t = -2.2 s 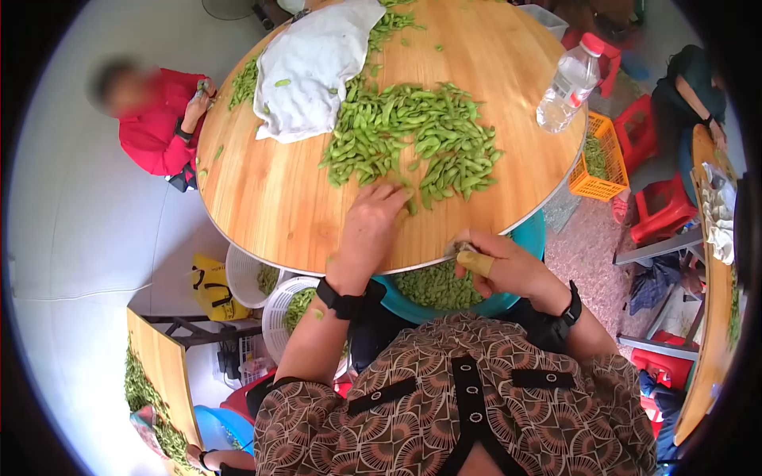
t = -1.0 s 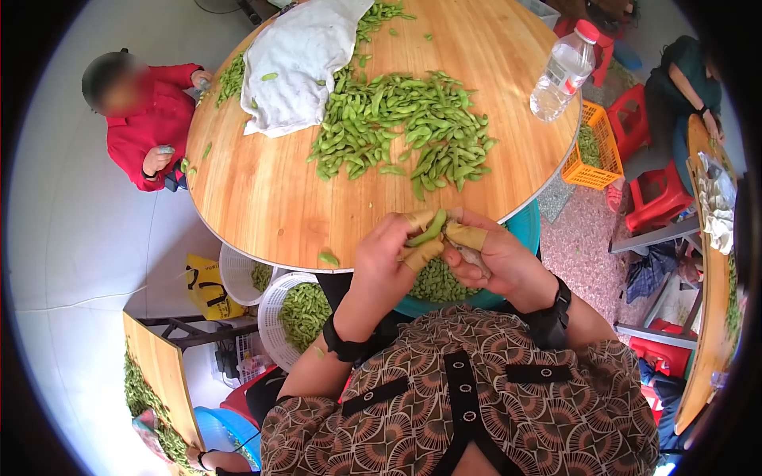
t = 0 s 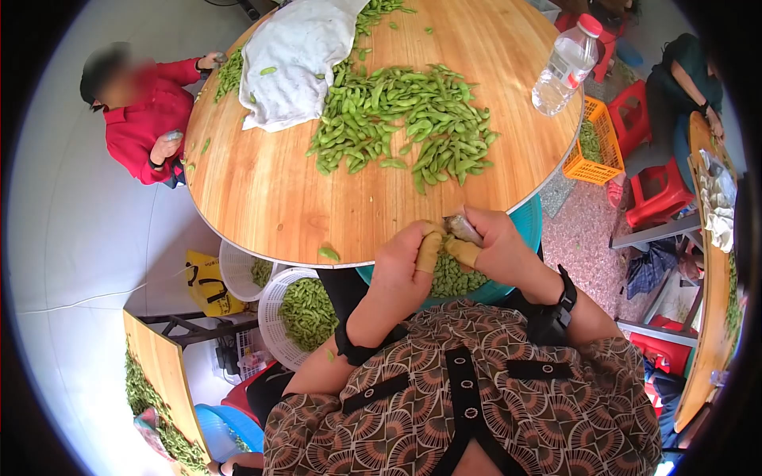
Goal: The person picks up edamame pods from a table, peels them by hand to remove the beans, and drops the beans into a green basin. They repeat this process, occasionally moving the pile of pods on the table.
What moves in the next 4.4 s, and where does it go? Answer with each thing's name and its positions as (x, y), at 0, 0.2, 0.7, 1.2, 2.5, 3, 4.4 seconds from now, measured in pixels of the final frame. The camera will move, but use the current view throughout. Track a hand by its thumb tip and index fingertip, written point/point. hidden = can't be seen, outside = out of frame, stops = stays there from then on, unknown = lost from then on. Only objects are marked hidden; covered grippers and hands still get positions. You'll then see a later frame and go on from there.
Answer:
small metal peeling tool: (462, 228) (457, 230) (454, 226) (455, 245) (461, 222) stops
green edamame pod: (442, 237) (437, 238) (411, 242) hidden hidden hidden hidden
green edamame pod: (394, 163) (394, 163) (394, 163) (394, 163) (437, 221) stops
left hand: (437, 241)/(436, 232) (429, 241)/(431, 237) (398, 237)/(400, 235) (361, 211)/(361, 196) (425, 231)/(432, 206) (422, 232)/(434, 213) (424, 225)/(429, 216)
right hand: (447, 247)/(451, 239) (443, 250)/(442, 243) (443, 240)/(443, 249) (448, 260)/(454, 262) (456, 227)/(436, 218) (444, 231)/(435, 223) (451, 234)/(443, 227)

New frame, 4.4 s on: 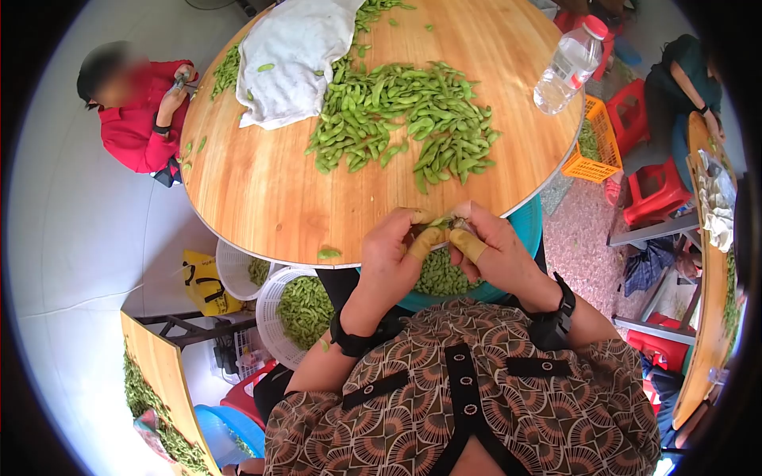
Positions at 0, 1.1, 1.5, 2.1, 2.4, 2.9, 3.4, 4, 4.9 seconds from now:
small metal peeling tool: (461, 226) (470, 221) (476, 213) (459, 234) (457, 235) (447, 230) (446, 202) (456, 229) (464, 214)
green edamame pod: (438, 223) (450, 226) (445, 231) (415, 266) hidden hidden hidden hidden hidden
green edamame pod: hidden hidden hidden hidden hidden hidden (414, 190) (428, 235) (439, 232)
left hand: (427, 225)/(432, 216) (441, 228)/(443, 221) (439, 239)/(443, 236) (416, 273)/(412, 267) (310, 181)/(307, 175) (337, 140)/(332, 130) (412, 198)/(415, 184) (424, 242)/(427, 231) (436, 243)/(432, 226)
right hand: (455, 234)/(446, 227) (453, 232)/(450, 233) (458, 224)/(457, 225) (444, 255)/(448, 254) (452, 250)/(455, 259) (449, 238)/(434, 241) (439, 212)/(428, 198) (453, 240)/(441, 225) (451, 227)/(450, 218)

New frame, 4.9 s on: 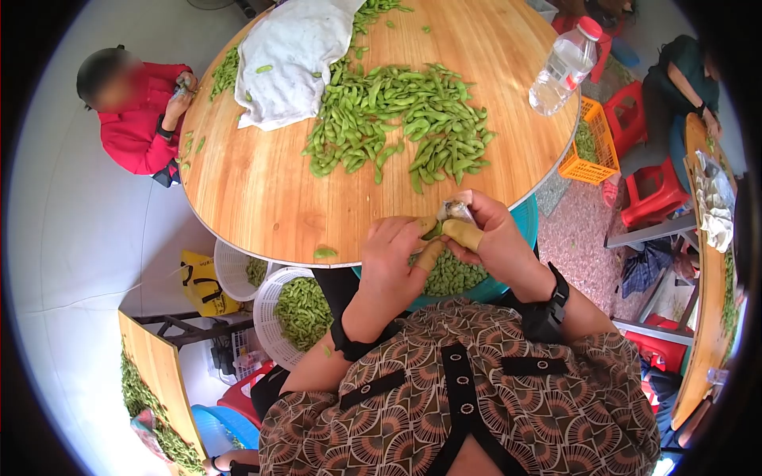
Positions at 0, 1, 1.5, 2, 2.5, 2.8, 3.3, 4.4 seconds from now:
small metal peeling tool: (458, 213) (464, 206) (460, 207) (460, 212) (461, 220) (461, 230) (463, 212) (477, 202)
green edamame pod: (433, 231) (432, 224) (436, 230) (433, 232) (434, 238) (436, 244) (438, 230) (452, 220)
left hand: (430, 242)/(427, 225) (429, 242)/(426, 218) (423, 241)/(432, 224) (434, 249)/(431, 236) (434, 249)/(435, 246) (429, 248)/(428, 241) (435, 240)/(432, 233) (421, 237)/(424, 217)
right hand: (445, 226)/(444, 217) (442, 231)/(437, 213) (443, 235)/(435, 206) (441, 240)/(435, 204) (447, 251)/(435, 217) (446, 250)/(445, 235) (446, 230)/(445, 214) (457, 210)/(454, 207)

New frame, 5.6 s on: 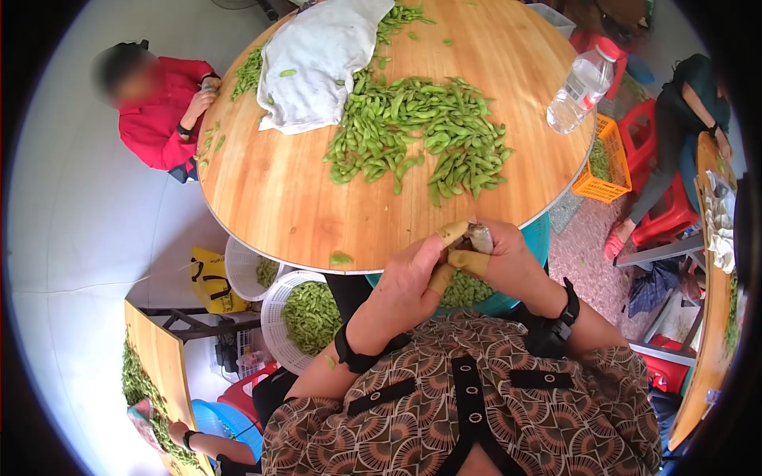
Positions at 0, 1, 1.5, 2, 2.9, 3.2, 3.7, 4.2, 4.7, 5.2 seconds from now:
small metal peeling tool: (479, 238) (463, 226) (465, 198) (480, 262) (485, 218) (473, 233) (462, 251) (458, 231) (462, 249) (460, 238)
green edamame pod: hidden hidden (446, 188) (444, 230) (449, 242) (444, 246) hidden hidden hidden hidden
green edamame pod: hidden hidden (394, 185) (394, 185) (394, 185) (394, 185) (414, 202) (437, 222) (446, 256) (442, 248)
left hand: (447, 265)/(454, 227) (391, 171)/(396, 162) (435, 208)/(446, 174) (438, 238)/(450, 222) (443, 253)/(444, 250) (436, 255)/(440, 256) (388, 192)/(394, 182) (426, 227)/(428, 218) (434, 258)/(438, 250) (439, 261)/(440, 250)
right hand: (452, 256)/(447, 245) (460, 237)/(445, 235) (461, 206)/(445, 192) (462, 234)/(442, 233) (465, 235)/(464, 221) (450, 252)/(447, 242) (459, 266)/(452, 262) (457, 246)/(442, 225) (459, 257)/(453, 259) (451, 245)/(447, 248)

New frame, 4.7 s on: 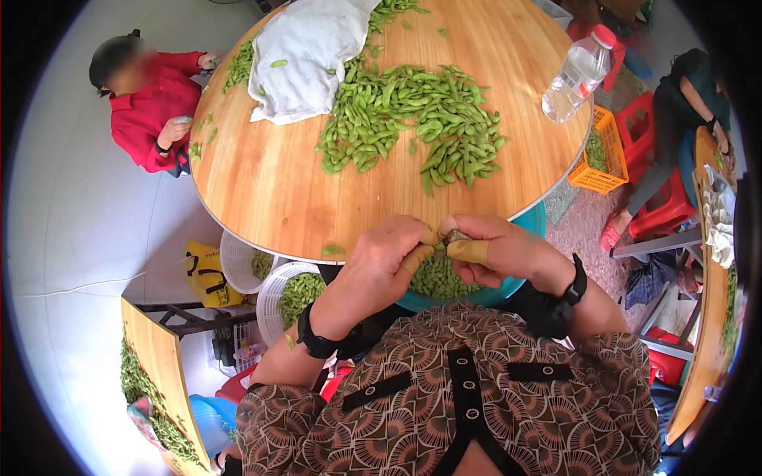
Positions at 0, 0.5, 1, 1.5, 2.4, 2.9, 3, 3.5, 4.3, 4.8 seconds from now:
small metal peeling tool: (455, 238) (452, 227) (463, 234) (457, 162) (429, 213) (429, 224) (429, 227) (439, 251) (472, 231) (459, 232)
green edamame pod: hidden hidden hidden hidden (406, 210) (401, 224) (402, 228) (421, 261) (418, 239) (416, 227)
left hand: (426, 248)/(429, 240) (431, 251)/(431, 239) (349, 147)/(325, 123) (346, 101)/(351, 92) (395, 229)/(400, 209) (390, 237)/(391, 230) (391, 242)/(392, 234) (407, 273)/(404, 265) (432, 252)/(434, 239) (423, 235)/(424, 231)
right hand: (452, 246)/(445, 249) (444, 234)/(439, 237) (455, 252)/(460, 254) (452, 169)/(444, 172) (424, 222)/(412, 209) (424, 236)/(410, 220) (426, 239)/(412, 225) (437, 259)/(429, 251) (470, 244)/(463, 225) (456, 240)/(450, 235)

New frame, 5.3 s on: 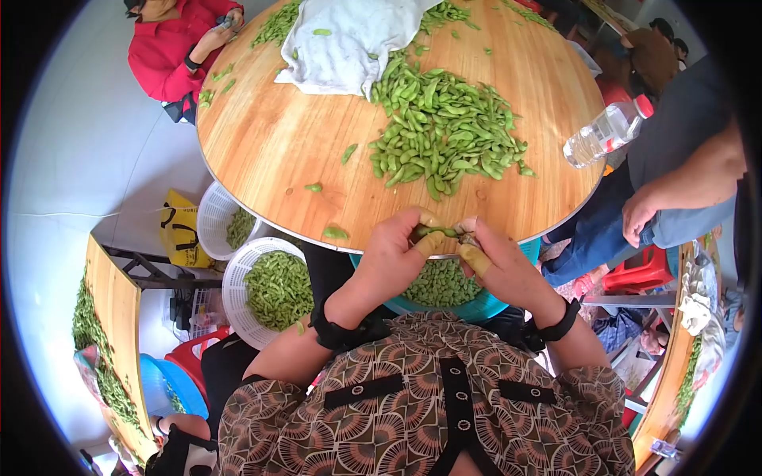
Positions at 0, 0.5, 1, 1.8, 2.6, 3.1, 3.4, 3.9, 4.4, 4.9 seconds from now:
small metal peeling tool: (468, 239) (468, 255) (467, 240) (458, 240) (474, 226) (481, 230) (482, 229) (479, 228) (492, 264) (476, 230)
green edamame pod: (438, 232) (441, 255) (451, 250) hidden hidden hidden hidden hidden hidden hidden
green edamame pod: hidden hidden hidden hidden (456, 219) (448, 227) (464, 233) (462, 219) (464, 227) (465, 219)
left hand: (438, 237)/(439, 233) (438, 259)/(440, 255) (434, 256)/(440, 247) (396, 186)/(397, 171) (445, 229)/(458, 199) (451, 236)/(459, 214) (449, 231)/(456, 215) (451, 229)/(463, 207) (455, 237)/(460, 213) (459, 222)/(457, 218)
right hand: (464, 253)/(460, 233) (469, 261)/(449, 266) (463, 251)/(449, 249) (456, 249)/(448, 256) (468, 233)/(453, 220) (474, 237)/(461, 232) (479, 232)/(461, 227) (478, 235)/(460, 222) (481, 233)/(461, 230) (471, 236)/(463, 233)

